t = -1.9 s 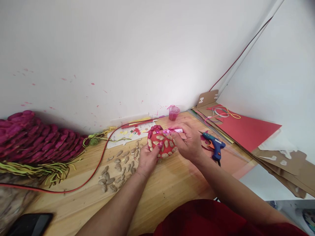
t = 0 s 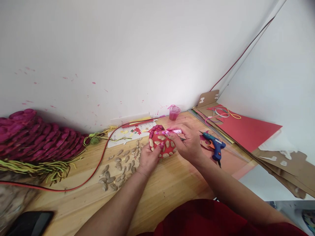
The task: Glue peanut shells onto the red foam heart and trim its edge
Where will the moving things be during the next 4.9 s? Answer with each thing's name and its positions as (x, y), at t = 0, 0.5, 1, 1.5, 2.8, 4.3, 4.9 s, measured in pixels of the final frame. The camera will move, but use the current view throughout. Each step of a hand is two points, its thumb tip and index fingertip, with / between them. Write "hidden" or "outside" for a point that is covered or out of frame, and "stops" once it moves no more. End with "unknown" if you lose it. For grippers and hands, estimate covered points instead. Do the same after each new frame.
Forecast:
pink and white paint brush: (172, 132) (174, 130) (172, 133) (174, 127) (177, 106) (169, 129) (170, 130)
right hand: (171, 130)/(170, 130) (172, 130)/(170, 130) (171, 132)/(169, 131) (172, 129)/(170, 128) (174, 106)/(175, 108) (168, 130)/(165, 130) (168, 130)/(167, 132)

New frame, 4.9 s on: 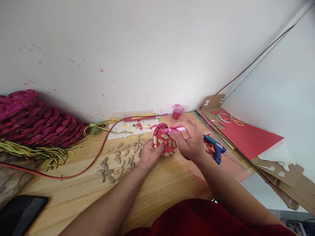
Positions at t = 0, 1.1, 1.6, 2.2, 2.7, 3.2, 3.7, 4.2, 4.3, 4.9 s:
right hand: (174, 129)/(172, 130) (173, 131)/(172, 131) (175, 129)/(174, 129) (176, 128)/(175, 128) (179, 127)/(176, 127) (175, 130)/(173, 130) (173, 131)/(172, 131) (176, 128)/(173, 129) (176, 128)/(174, 128) (178, 125)/(177, 126)

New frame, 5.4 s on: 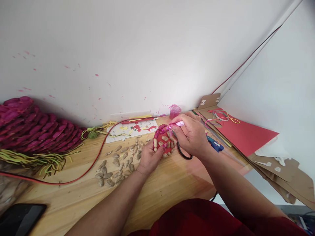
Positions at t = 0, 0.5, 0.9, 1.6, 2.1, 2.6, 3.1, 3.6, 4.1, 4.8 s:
pink and white paint brush: (175, 125) (176, 123) (174, 123) (177, 124) (177, 122) (171, 129) (172, 129) (171, 130) (180, 127) (182, 126)
left hand: (166, 144)/(167, 142) (166, 144)/(167, 142) (165, 145)/(167, 142) (166, 144)/(167, 142) (166, 143)/(165, 143) (164, 141)/(159, 145) (161, 139)/(156, 144) (161, 139)/(155, 144) (164, 140)/(159, 144) (165, 142)/(161, 140)
right hand: (174, 126)/(172, 127) (173, 124)/(172, 125) (171, 124)/(170, 125) (175, 123)/(174, 125) (176, 122)/(174, 123) (171, 129)/(169, 129) (171, 128)/(169, 129) (170, 129)/(168, 129) (180, 125)/(179, 126) (183, 122)/(181, 125)

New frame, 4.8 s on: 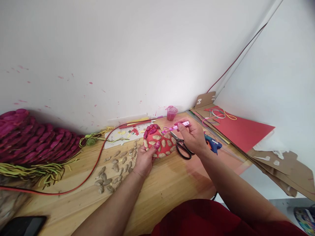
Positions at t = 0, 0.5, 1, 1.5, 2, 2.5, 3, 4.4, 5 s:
pink and white paint brush: (178, 127) (178, 127) (178, 121) (176, 105) (174, 106) (186, 106) (176, 126) (171, 130) (169, 131)
right hand: (178, 123)/(177, 126) (178, 124)/(176, 125) (180, 116)/(178, 118) (174, 105)/(175, 107) (172, 107)/(173, 109) (185, 103)/(184, 106) (176, 124)/(174, 124) (169, 130)/(169, 132) (167, 131)/(168, 133)

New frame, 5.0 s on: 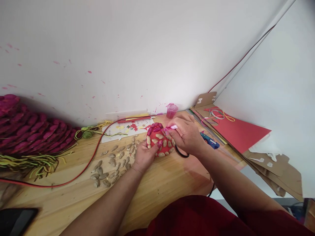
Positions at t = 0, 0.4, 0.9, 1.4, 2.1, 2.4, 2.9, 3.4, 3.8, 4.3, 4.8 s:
pink and white paint brush: (170, 128) (169, 129) (170, 131) (169, 130) (170, 133) (170, 136) (172, 133) (170, 136) (172, 146) stops
left hand: (163, 142)/(163, 141) (165, 144)/(163, 142) (167, 145)/(163, 144) (167, 144)/(164, 143) (167, 144)/(164, 145) (164, 144)/(163, 146) (165, 145)/(164, 144) (165, 145)/(164, 145) (164, 145)/(163, 143) (163, 144)/(163, 143) (163, 145)/(163, 147)
right hand: (169, 128)/(169, 131) (167, 129)/(167, 131) (167, 130)/(169, 133) (167, 130)/(168, 132) (166, 134)/(168, 135) (166, 136)/(166, 136) (169, 134)/(169, 134) (168, 136)/(166, 137) (171, 144)/(167, 144) stops

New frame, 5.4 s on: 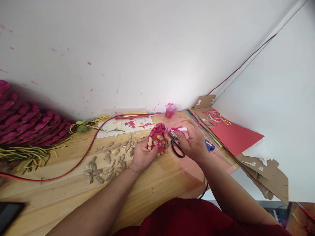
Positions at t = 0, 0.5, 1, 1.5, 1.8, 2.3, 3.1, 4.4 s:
pink and white paint brush: (178, 130) (181, 125) (181, 129) (178, 132) (179, 132) (176, 134) (180, 129) (184, 126)
left hand: (161, 143)/(162, 143) (161, 143)/(161, 141) (162, 143)/(160, 141) (161, 142)/(160, 140) (160, 142)/(159, 139) stops
right hand: (176, 130)/(173, 130) (180, 125)/(177, 126) (180, 128)/(177, 128) (178, 133)/(174, 132) (178, 133)/(174, 132) (176, 135)/(172, 135) (181, 128)/(177, 128) (187, 121)/(182, 124)

